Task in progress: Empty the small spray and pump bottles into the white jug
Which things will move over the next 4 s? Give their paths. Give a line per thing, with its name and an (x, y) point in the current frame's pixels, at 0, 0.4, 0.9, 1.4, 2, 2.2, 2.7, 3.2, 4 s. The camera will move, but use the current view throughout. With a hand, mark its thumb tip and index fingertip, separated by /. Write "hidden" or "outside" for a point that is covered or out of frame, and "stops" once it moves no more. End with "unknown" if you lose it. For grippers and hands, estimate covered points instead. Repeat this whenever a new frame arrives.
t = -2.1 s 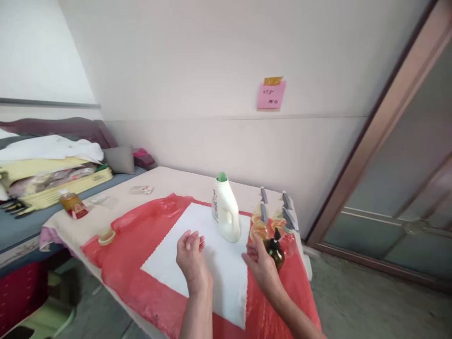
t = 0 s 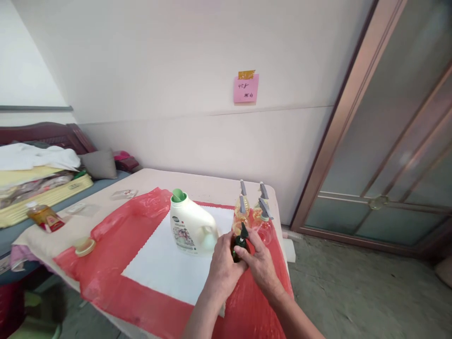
dark green pump bottle: (241, 248) (237, 247) (227, 256) (218, 254) (217, 256) (220, 257) (217, 256) (220, 258) (226, 256)
black pump head with tube: (244, 231) (211, 228) (195, 236) (182, 235) (181, 236) (184, 235) (179, 236) (182, 236) (196, 231)
left hand: (244, 255)/(237, 233) (239, 244)/(228, 227) (211, 229)/(218, 233) (196, 228)/(204, 232) (196, 228)/(202, 233) (201, 229)/(208, 231) (192, 228)/(199, 235) (195, 228)/(202, 237) (208, 233)/(209, 225)
right hand: (237, 244)/(238, 230) (256, 232)/(242, 230) (237, 242)/(225, 244) (235, 244)/(222, 242) (235, 250)/(223, 240) (232, 244)/(216, 251) (228, 272)/(228, 239) (230, 257)/(226, 242) (237, 242)/(224, 248)

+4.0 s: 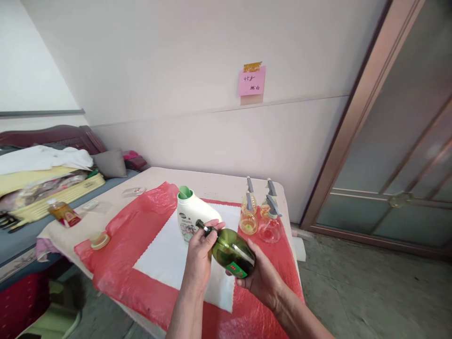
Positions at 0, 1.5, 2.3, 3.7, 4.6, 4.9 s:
dark green pump bottle: (233, 252) (199, 182) (186, 176) (228, 219) (236, 250) (231, 251)
black pump head with tube: (203, 227) (167, 234) (170, 233) (158, 241) (200, 229) (195, 230)
left hand: (215, 229)/(216, 222) (167, 227)/(175, 227) (174, 226)/(179, 227) (157, 233)/(166, 232) (208, 228)/(215, 227) (202, 227)/(209, 231)
right hand: (244, 239)/(231, 244) (196, 181)/(202, 166) (179, 173)/(184, 159) (236, 208)/(234, 205) (252, 243)/(244, 238) (240, 263)/(240, 234)

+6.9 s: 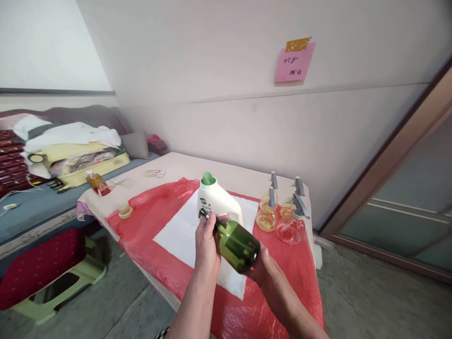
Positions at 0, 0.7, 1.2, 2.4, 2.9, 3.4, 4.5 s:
dark green pump bottle: (237, 245) (238, 247) (239, 247) (172, 222) (183, 190) stops
black pump head with tube: (205, 216) (205, 214) (206, 214) (156, 204) (178, 178) stops
left hand: (214, 213)/(219, 218) (217, 214)/(222, 218) (220, 213)/(222, 217) (180, 215)/(168, 209) (189, 190)/(180, 183) (183, 207)/(174, 201) (285, 207)/(276, 204)
right hand: (261, 245)/(243, 234) (246, 258)/(250, 232) (257, 241)/(241, 238) (252, 250)/(241, 250) unknown

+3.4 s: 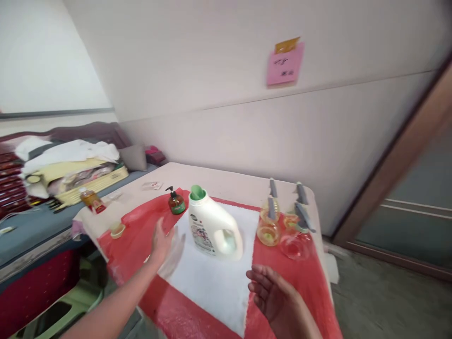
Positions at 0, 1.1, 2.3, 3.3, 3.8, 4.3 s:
yellow clear spray bottle: (268, 230) (276, 235) (240, 287) (250, 258) (228, 190) (216, 181)
grey spray head with tube: (272, 209) (267, 214) (189, 235) (121, 248) (134, 238) (132, 238)
left hand: (176, 224)/(167, 218) (286, 223)/(276, 219) (209, 241)/(217, 248) (128, 237)/(143, 236) (140, 229)/(152, 232) (137, 229)/(150, 232)
right hand: (266, 267)/(257, 268) (331, 260)/(317, 263) (272, 290)/(245, 268) (266, 264)/(255, 241) (226, 194)/(232, 175) (206, 179)/(213, 156)

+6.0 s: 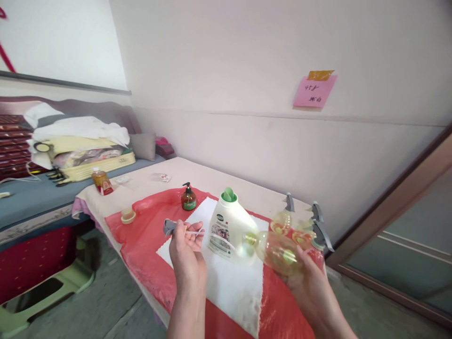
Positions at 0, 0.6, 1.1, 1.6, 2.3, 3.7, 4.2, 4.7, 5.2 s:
yellow clear spray bottle: (278, 252) (287, 270) (303, 281) (289, 288) (273, 281) hidden (176, 205) stops
grey spray head with tube: (171, 227) (245, 232) (259, 240) (260, 241) (246, 238) hidden (171, 191) stops
left hand: (180, 220)/(187, 225) (246, 232)/(249, 235) (258, 238)/(264, 244) (263, 244)/(263, 251) (250, 238)/(249, 246) unknown
right hand: (295, 241)/(279, 237) (310, 280)/(298, 263) (329, 305)/(324, 275) (311, 288)/(288, 282) (297, 283)/(271, 269) (278, 278)/(261, 275) unknown

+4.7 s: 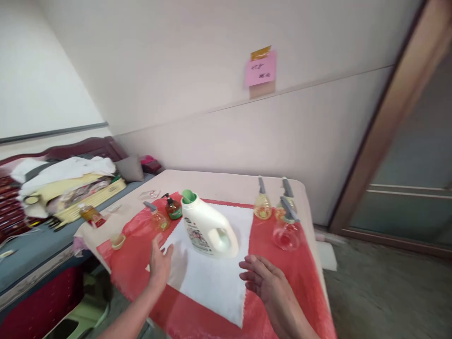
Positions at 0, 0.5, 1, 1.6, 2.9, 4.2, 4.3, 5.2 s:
pink clear spray bottle: (286, 235) (286, 235) (288, 235) (238, 282) (225, 274) (217, 197) (213, 192) (190, 178)
grey spray head with pale collar: (289, 211) (289, 211) (267, 210) (194, 245) (172, 245) (140, 251) (137, 254) (130, 257)
left hand: (173, 242)/(165, 234) (290, 247)/(282, 231) (300, 232)/(282, 221) (213, 243)/(220, 240) (190, 235)/(194, 244) (147, 236)/(155, 240) (145, 238)/(152, 241) (137, 241)/(142, 245)
right hand: (252, 255)/(247, 260) (314, 248)/(304, 252) (339, 245)/(326, 245) (248, 258)/(233, 265) (243, 283)/(237, 254) (216, 196)/(218, 183) (208, 189)/(214, 170) (171, 174)/(187, 155)

